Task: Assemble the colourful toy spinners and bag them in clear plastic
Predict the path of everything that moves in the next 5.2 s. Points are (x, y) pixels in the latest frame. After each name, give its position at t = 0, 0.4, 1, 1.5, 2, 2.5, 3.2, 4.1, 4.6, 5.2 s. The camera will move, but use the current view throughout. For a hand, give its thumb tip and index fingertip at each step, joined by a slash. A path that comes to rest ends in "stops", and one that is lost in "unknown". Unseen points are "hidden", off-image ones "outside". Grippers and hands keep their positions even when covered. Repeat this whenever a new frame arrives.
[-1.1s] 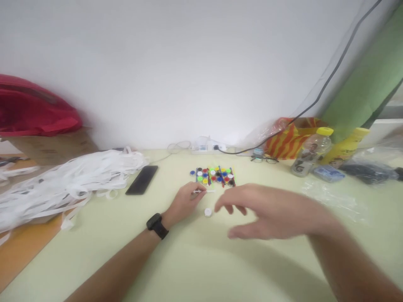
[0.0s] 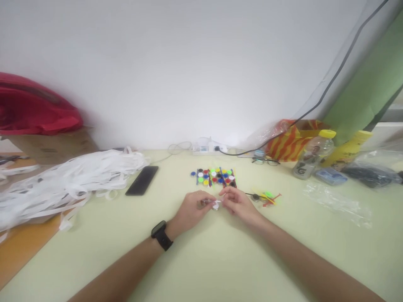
white spinner arrow: (214, 201) (214, 204) (212, 208) (215, 208) stops
left hand: (215, 203)/(218, 204) (217, 208)/(220, 207) (218, 211)/(221, 207) (219, 209)/(218, 213) (210, 193)/(211, 196) (206, 188)/(208, 194) (194, 186)/(195, 188) (197, 191)/(198, 192) (198, 191)/(200, 192) (197, 191)/(200, 187)
right hand: (220, 200)/(221, 197) (220, 203)/(221, 199) (218, 204)/(220, 203) (222, 209)/(220, 211) (223, 199)/(223, 203) (228, 187)/(223, 191) (233, 199)/(234, 206) (228, 190)/(225, 195) (224, 209)/(215, 202) (224, 207)/(219, 203)

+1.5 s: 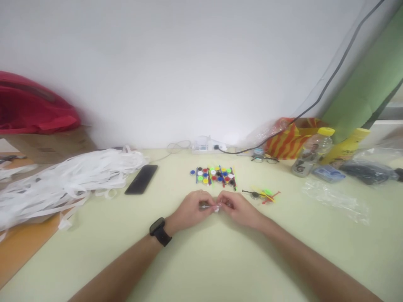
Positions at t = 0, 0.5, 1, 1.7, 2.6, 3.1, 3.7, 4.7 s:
left hand: (219, 207)/(218, 211) (210, 192)/(211, 195) (206, 186)/(207, 193) (193, 185)/(194, 187) (197, 189)/(198, 191) (197, 190)/(199, 191) (197, 190)/(200, 186) (199, 191)/(198, 174)
right hand: (222, 207)/(220, 209) (223, 197)/(223, 201) (228, 185)/(222, 189) (232, 198)/(233, 204) (228, 188)/(225, 193) (224, 207)/(214, 200) (224, 205)/(218, 202) (225, 198)/(228, 204)

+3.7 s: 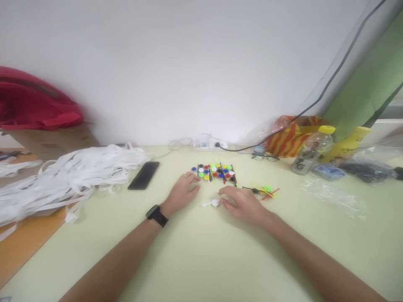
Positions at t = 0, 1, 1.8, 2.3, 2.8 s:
left hand: (198, 186)/(201, 182) (199, 187)/(198, 171) stops
right hand: (224, 200)/(219, 197) (225, 194)/(228, 199) (225, 195)/(228, 201) (224, 198)/(224, 201) (224, 206)/(224, 210)

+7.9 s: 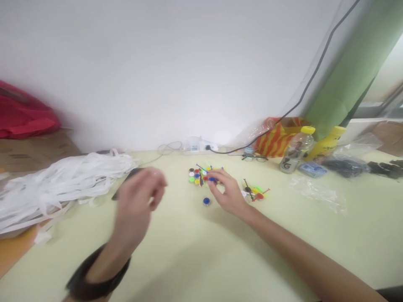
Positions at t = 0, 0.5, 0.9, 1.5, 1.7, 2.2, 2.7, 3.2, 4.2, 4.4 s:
blue spinner arrow: (207, 173) (209, 192) (209, 191) (203, 204) (203, 205) (204, 207) (206, 205) (207, 201) stops
left hand: (170, 178)/(173, 189) (207, 206)/(208, 204) (207, 207)/(205, 201) (209, 210)/(209, 206) (209, 210)/(208, 206) (208, 207)/(208, 208) (204, 207)/(205, 203) (204, 202)/(204, 199) stops
right hand: (210, 184)/(205, 179) (215, 194)/(214, 194) (212, 197)/(213, 199) (214, 206)/(210, 210) (215, 208)/(210, 212) (213, 209)/(209, 211) (213, 200)/(210, 201) (220, 190)/(222, 206) (217, 193)/(214, 188) (222, 194)/(229, 215)

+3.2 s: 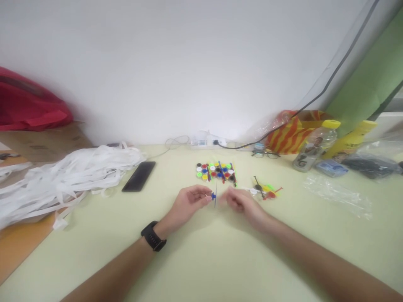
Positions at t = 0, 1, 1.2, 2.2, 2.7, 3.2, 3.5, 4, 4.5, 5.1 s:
black toy spinner: (258, 187) (258, 187) (258, 187) (258, 187) (256, 185) (253, 182) (244, 191) (223, 209) (222, 211) (218, 210)
white round spinner base: (254, 191) (254, 191) (254, 191) (254, 191) (253, 192) (252, 192) (245, 201) (225, 221) stops
white spinner arrow: (254, 191) (254, 191) (254, 191) (254, 191) (252, 190) (250, 190) (245, 201) (226, 220) (226, 220) (224, 218)
blue round spinner base: (213, 196) (214, 198) (213, 197) (217, 204) (226, 206) (226, 206) (222, 207) (213, 204) (213, 209) (208, 210)
blue spinner arrow: (215, 196) (215, 198) (215, 196) (219, 202) (226, 206) (226, 206) (222, 206) (214, 205) (213, 209) (210, 209)
bunch of green, yellow and red spinners: (269, 191) (269, 191) (269, 191) (269, 191) (265, 192) (262, 192) (253, 198) (237, 215) (233, 211) (225, 208)
left hand: (213, 198)/(212, 194) (214, 200)/(215, 199) (213, 198)/(213, 196) (220, 213)/(214, 208) (215, 201)/(213, 202) (217, 209)/(220, 201) (214, 201)/(216, 203) (213, 199)/(214, 189) (223, 233)/(224, 195) (221, 217)/(224, 203)
right hand: (230, 187)/(231, 202) (227, 189)/(223, 184) (232, 190)/(239, 212) (220, 205)/(226, 213) (240, 180)/(248, 186) (251, 183)/(254, 186) (244, 193)/(250, 199) (229, 204)/(224, 198) (237, 222)/(227, 204) (231, 235)/(218, 197)

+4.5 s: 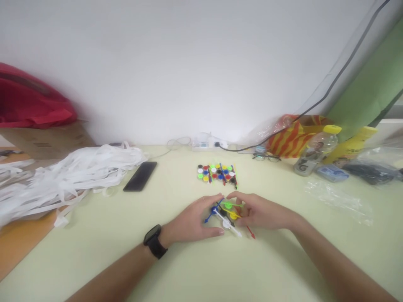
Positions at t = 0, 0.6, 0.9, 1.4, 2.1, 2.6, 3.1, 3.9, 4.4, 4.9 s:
black toy spinner: (223, 213) (219, 212) (217, 208) (213, 211) (211, 213) stops
white round spinner base: (227, 223) (227, 223) (226, 214) (223, 221) stops
white spinner arrow: (227, 222) (225, 219) (226, 212) (220, 221) stops
blue round spinner base: (213, 211) (209, 211) (205, 214) (204, 215) stops
blue spinner arrow: (213, 211) (211, 210) (208, 212) (205, 214) (205, 215) (205, 215) (201, 215) stops
bunch of green, yellow and red spinners: (234, 213) (226, 210) (228, 206) (226, 211) stops
clear plastic bag: hidden hidden hidden hidden hidden hidden (292, 192) (232, 177) (217, 181) (214, 182)
left hand: (223, 235)/(225, 197) (221, 219)/(224, 205) (214, 215)/(224, 202) (222, 229)/(224, 203) (223, 224)/(226, 209) (224, 224)/(227, 209) (216, 209)/(217, 193) (216, 153)/(212, 161) (208, 165)/(207, 164) (204, 162)/(203, 167)
right hand: (238, 225)/(228, 206) (232, 238)/(219, 199) (235, 218)/(224, 206) (231, 221)/(229, 216) (245, 184)/(248, 181) unknown

